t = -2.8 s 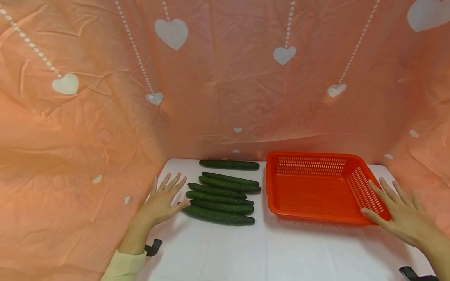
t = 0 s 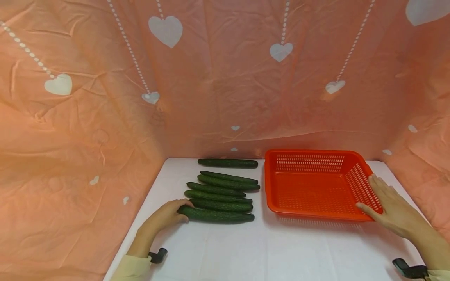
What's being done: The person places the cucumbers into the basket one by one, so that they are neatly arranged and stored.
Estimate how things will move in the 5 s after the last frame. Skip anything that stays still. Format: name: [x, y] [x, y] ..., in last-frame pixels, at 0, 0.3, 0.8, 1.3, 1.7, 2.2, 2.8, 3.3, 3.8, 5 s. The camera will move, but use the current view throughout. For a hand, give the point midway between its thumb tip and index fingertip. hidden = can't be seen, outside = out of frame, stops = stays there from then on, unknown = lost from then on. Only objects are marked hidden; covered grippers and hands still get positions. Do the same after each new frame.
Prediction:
green cucumber: [215, 216] [213, 217] [211, 211] [218, 197] [237, 187] [268, 181] [299, 185] [314, 190] [320, 199] [315, 206]
left hand: [189, 214] [187, 214] [185, 208] [190, 199] [209, 190] [238, 183] [270, 183] [287, 187] [295, 193] [271, 183]

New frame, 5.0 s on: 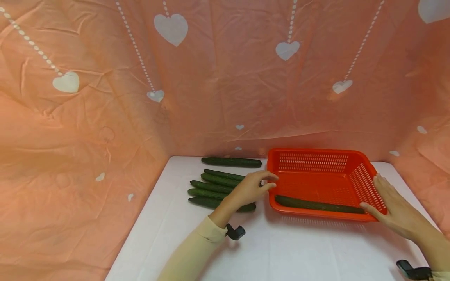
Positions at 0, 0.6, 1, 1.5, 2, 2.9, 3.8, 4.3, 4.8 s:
green cucumber: [217, 204] [217, 204] [217, 204] [217, 204] [217, 204] [227, 212] [227, 206] [238, 196] [255, 191]
left hand: [275, 183] [244, 188] [227, 192] [212, 197] [200, 201] [200, 207] [196, 197] [203, 186] [223, 181]

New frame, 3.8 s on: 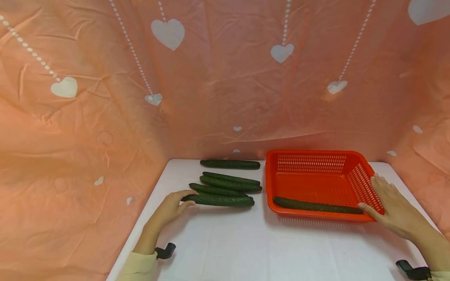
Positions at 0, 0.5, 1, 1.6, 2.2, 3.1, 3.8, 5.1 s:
green cucumber: [217, 201] [225, 189] [244, 185] [273, 181] [303, 185] [317, 192] [322, 196] [314, 198]
left hand: [194, 199] [201, 188] [221, 183] [247, 178] [276, 180] [293, 185] [298, 189] [263, 174]

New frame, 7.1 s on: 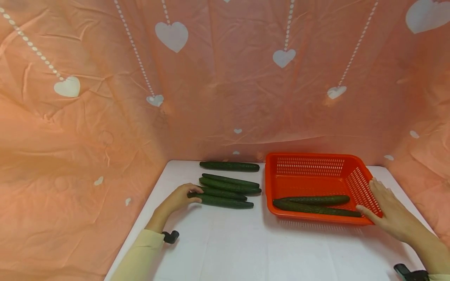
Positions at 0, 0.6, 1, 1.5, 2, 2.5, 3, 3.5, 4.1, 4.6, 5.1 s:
green cucumber: [220, 202] [220, 202] [219, 202] [219, 203] [218, 202] [221, 193] [229, 182] [245, 176] [271, 177] [287, 177] [302, 178]
left hand: [200, 198] [198, 201] [197, 202] [197, 202] [195, 200] [195, 194] [205, 188] [221, 182] [245, 178] [261, 177] [276, 175]

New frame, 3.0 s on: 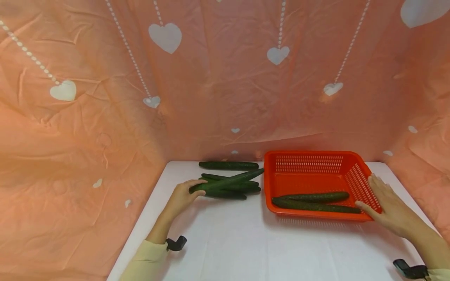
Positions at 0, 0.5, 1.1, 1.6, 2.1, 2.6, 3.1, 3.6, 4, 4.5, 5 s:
green cucumber: [227, 182] [242, 175] [269, 175] [285, 175] [300, 175] [307, 179] [314, 184] [318, 189] [314, 186] [310, 182] [310, 182]
left hand: [204, 188] [219, 182] [243, 178] [259, 176] [275, 173] [284, 175] [291, 179] [294, 184] [295, 178] [270, 172] [240, 177]

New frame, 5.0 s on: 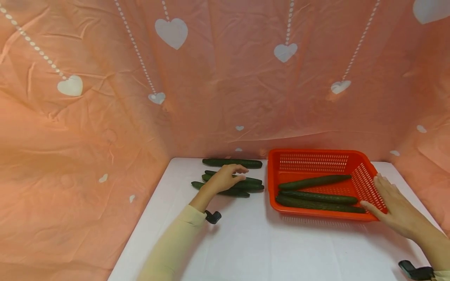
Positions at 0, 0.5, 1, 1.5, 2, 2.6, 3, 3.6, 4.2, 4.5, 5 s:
green cucumber: [226, 192] [226, 192] [226, 192] [222, 188] [222, 188] [223, 190] [225, 186] [239, 173] [269, 171] [285, 172] [305, 173]
left hand: [245, 175] [222, 181] [207, 186] [203, 188] [201, 190] [201, 190] [202, 186] [216, 178] [244, 174] [258, 174] [279, 174]

